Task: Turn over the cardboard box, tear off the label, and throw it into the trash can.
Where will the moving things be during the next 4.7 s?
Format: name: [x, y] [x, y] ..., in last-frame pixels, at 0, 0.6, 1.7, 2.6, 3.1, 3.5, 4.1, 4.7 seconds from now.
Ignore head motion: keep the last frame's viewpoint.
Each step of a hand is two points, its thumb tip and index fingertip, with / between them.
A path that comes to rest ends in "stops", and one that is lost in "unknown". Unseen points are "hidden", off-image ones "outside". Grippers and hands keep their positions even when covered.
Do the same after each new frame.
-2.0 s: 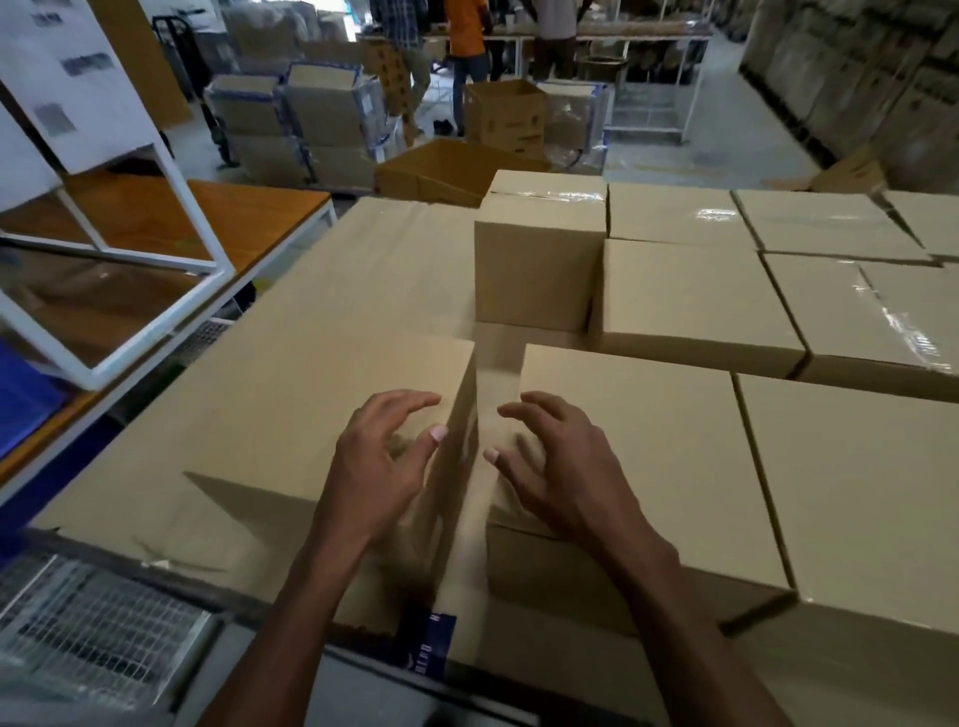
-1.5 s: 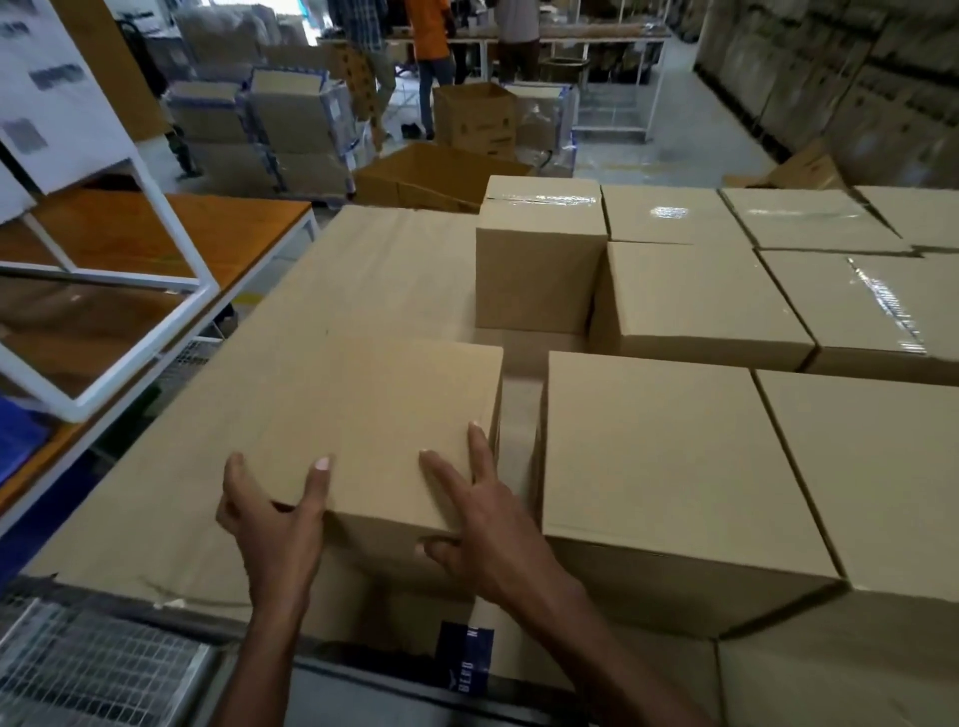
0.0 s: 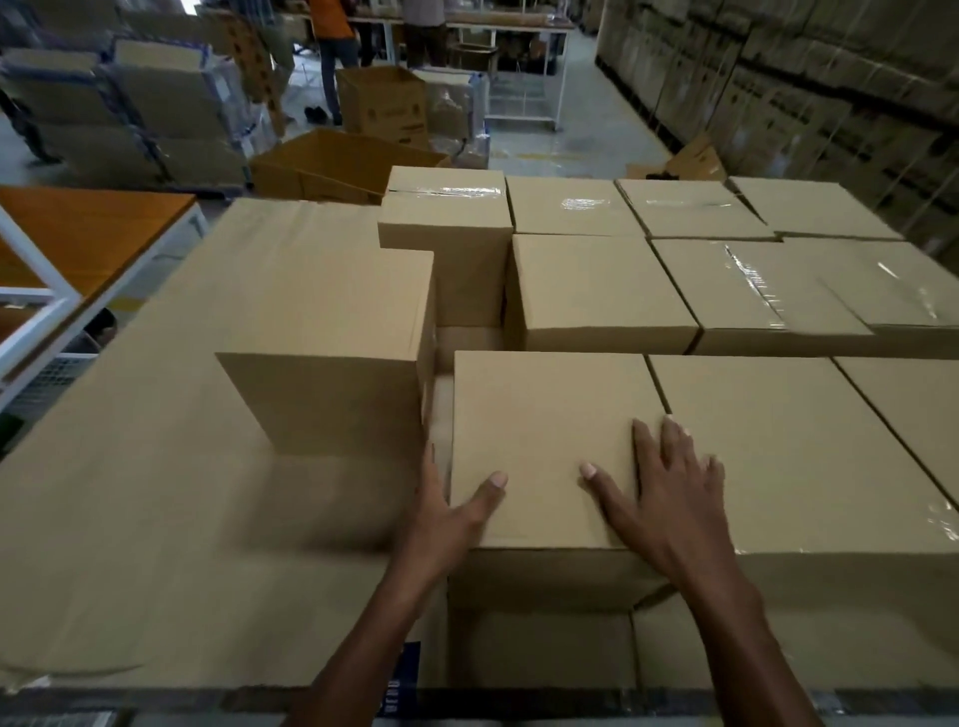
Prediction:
plain cardboard box: [551, 472] [423, 518] [284, 519] stops
plain cardboard box: [802, 480] [802, 480] [802, 480] [609, 497] [546, 495] [518, 492] [519, 484] [519, 484]
plain cardboard box: [914, 412] [914, 412] [914, 412] [914, 412] [914, 412] [914, 412] [914, 412] outside
left hand: [508, 471]/[438, 433] [334, 526]/[329, 503] [652, 480]/[647, 453] [538, 513]/[505, 460] [493, 523]/[467, 479] [514, 509]/[478, 462] [950, 502]/[903, 450] [933, 501]/[875, 442]
right hand: [589, 462]/[640, 415] [466, 537]/[486, 459] [767, 434]/[791, 403] [672, 509]/[660, 457] [610, 511]/[598, 462] [599, 524]/[587, 469] outside outside

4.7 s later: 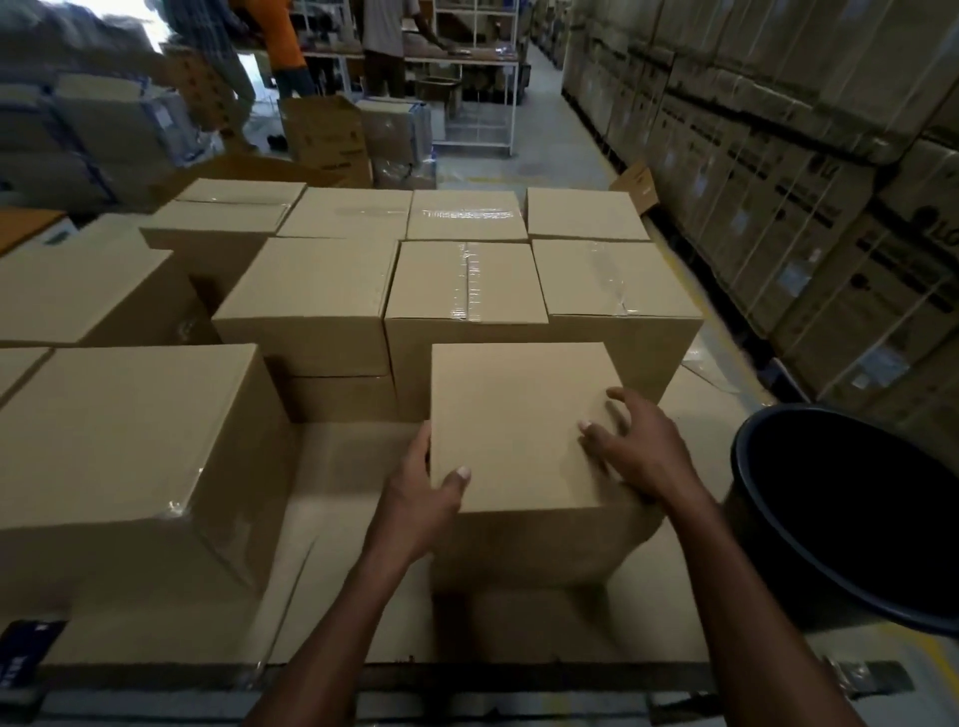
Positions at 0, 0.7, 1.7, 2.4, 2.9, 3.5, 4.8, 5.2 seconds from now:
plain cardboard box: [527, 457] [370, 456] [280, 459] stops
taped cardboard box: [617, 307] [617, 307] [617, 307] [619, 317] [640, 352] [696, 250] [594, 446] [588, 551]
left hand: [464, 463]/[438, 412] [271, 474]/[277, 446] [519, 340]/[512, 319] [619, 306]/[563, 287] [611, 323]/[571, 316] [635, 296]/[569, 249] [520, 599]/[449, 524] [528, 689]/[462, 629]
right hand: [581, 425]/[609, 388] [409, 434]/[433, 395] [610, 320]/[616, 311] [660, 299]/[684, 304] [686, 318]/[708, 336] [755, 283]/[801, 264] [662, 630]/[758, 536] [655, 712]/[747, 635]

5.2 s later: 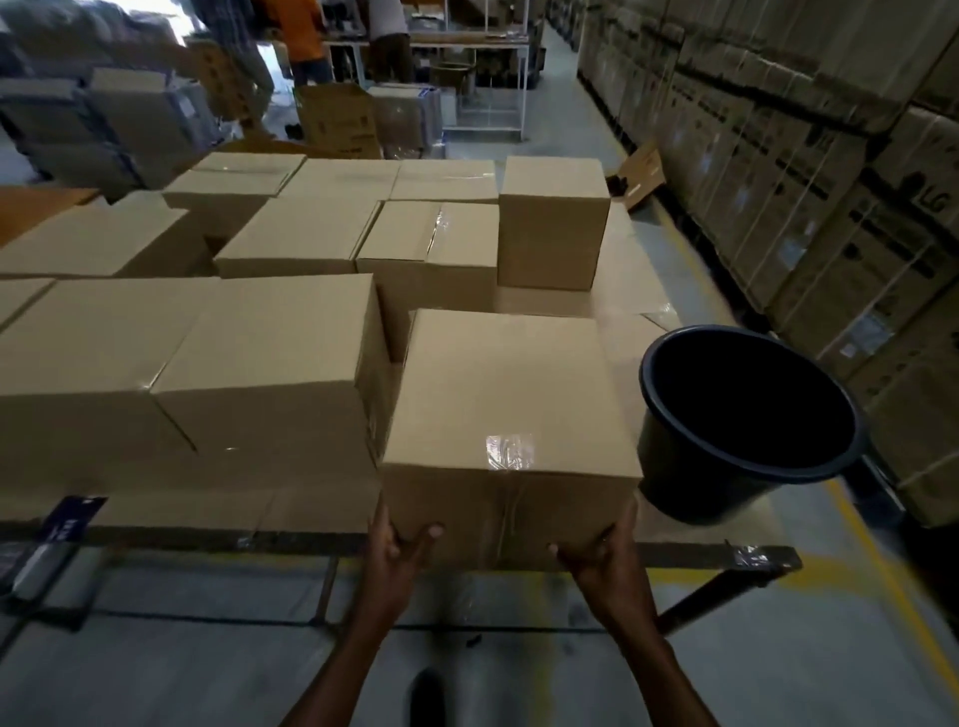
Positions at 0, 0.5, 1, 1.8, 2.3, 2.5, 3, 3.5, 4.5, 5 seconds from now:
taped cardboard box: [509, 432] [510, 424] [509, 424] [505, 415] [509, 410] [513, 380] [509, 411] [489, 399] [524, 405] [522, 409]
left hand: [448, 523]/[405, 489] [365, 440]/[361, 413] [467, 364]/[453, 373] [460, 498]/[409, 444] [446, 386]/[439, 393] [445, 416]/[428, 383] [457, 514]/[411, 458] [409, 467]/[437, 468] [457, 503]/[491, 517] [472, 459]/[475, 461]
right hand: [551, 547]/[616, 478] [630, 512]/[636, 433] [564, 360]/[574, 384] [555, 506]/[596, 454] [581, 386]/[577, 386] [587, 424]/[603, 392] [558, 512]/[593, 463] [539, 455]/[588, 397] [523, 457]/[525, 390] [597, 463]/[635, 438]

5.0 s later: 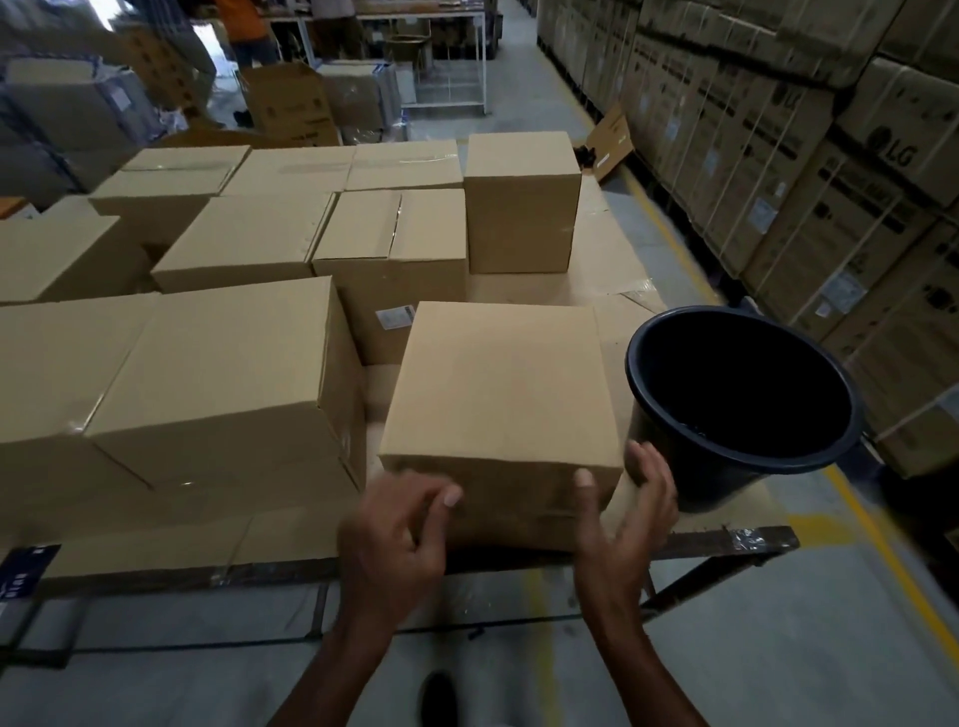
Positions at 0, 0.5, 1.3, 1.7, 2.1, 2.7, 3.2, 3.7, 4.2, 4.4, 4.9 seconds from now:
taped cardboard box: [503, 417] [503, 421] [498, 400] [513, 418] [512, 417] [512, 391] [479, 414] [479, 415] [479, 413] [477, 412] [486, 413]
left hand: [451, 488]/[456, 487] [505, 478]/[474, 400] [440, 452]/[393, 389] [436, 481]/[422, 459] [517, 459]/[470, 396] [421, 464]/[396, 426] [398, 495]/[395, 487] [424, 370]/[414, 316] [442, 366]/[443, 332] stops
right hand: [588, 477]/[627, 442] [580, 508]/[587, 499] [569, 449]/[599, 419] [552, 462]/[575, 424] [553, 507]/[611, 465] [531, 444]/[552, 386] [464, 487]/[452, 435] [506, 346]/[503, 336] [487, 323]/[492, 322] [491, 322]/[492, 326] [496, 320]/[499, 324]

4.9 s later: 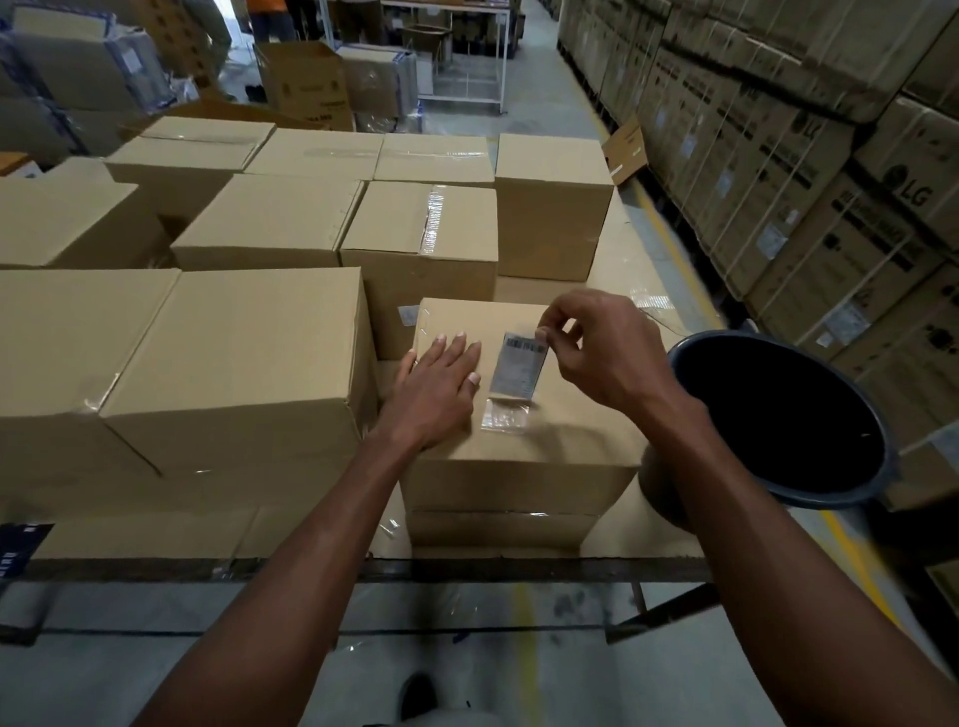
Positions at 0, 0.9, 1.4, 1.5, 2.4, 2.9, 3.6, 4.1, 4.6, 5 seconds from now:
taped cardboard box: [517, 423] [513, 425] [506, 424] [506, 424] [506, 424] [506, 424] [514, 418] [484, 389] [452, 378] [398, 376]
white barcode label with clear tape: [517, 369] [587, 423] [738, 344] [767, 350] hidden hidden hidden hidden hidden hidden
left hand: [472, 370]/[474, 335] [474, 371]/[474, 338] [559, 371]/[562, 336] [579, 380]/[582, 348] [632, 395]/[624, 374] [527, 399]/[516, 361] [442, 418]/[404, 382] [429, 391]/[420, 357] [390, 378]/[380, 343] [323, 381]/[321, 348]
right hand: [546, 331]/[548, 336] [619, 338]/[622, 339] [794, 269]/[798, 264] [828, 273]/[833, 268] [804, 385]/[797, 389] [669, 398]/[665, 378] [573, 420]/[618, 376] [545, 380]/[577, 345] [507, 363]/[537, 329] [444, 363]/[485, 329]

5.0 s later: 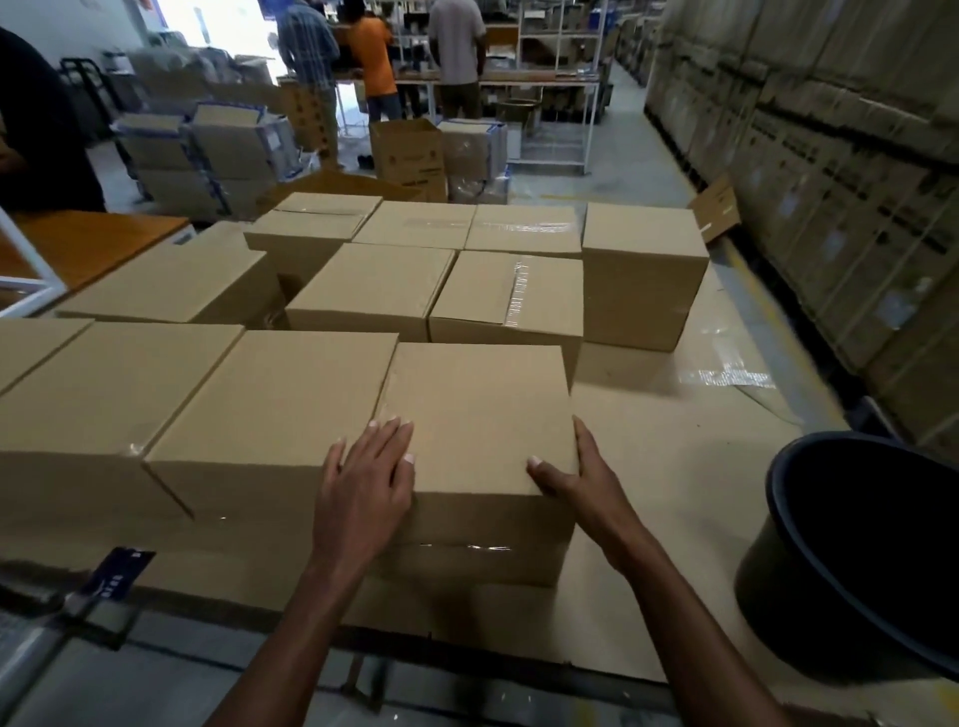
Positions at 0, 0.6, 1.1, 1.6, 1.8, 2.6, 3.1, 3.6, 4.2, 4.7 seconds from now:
taped cardboard box: [477, 453] [405, 444] [362, 441] [344, 442] stops
taped cardboard box with label: [509, 307] [509, 307] [509, 307] [509, 307] [509, 307] [552, 335] [601, 354] [599, 432] [610, 513] [608, 500]
left hand: [406, 456]/[405, 420] [326, 449]/[333, 419] [288, 442]/[296, 417] [418, 351]/[413, 341] [469, 308]/[461, 296] [532, 319]/[489, 299] [568, 339]/[533, 332] [547, 415]/[505, 393] [547, 509]/[498, 458] [540, 548]/[520, 521]
right hand: [526, 450]/[569, 411] [444, 460]/[484, 406] [400, 459]/[443, 405] [480, 382]/[509, 360] [531, 328]/[557, 317] [607, 319]/[613, 326] [666, 349]/[672, 354] [682, 431]/[695, 436] [691, 561]/[712, 520] [679, 576]/[691, 553]

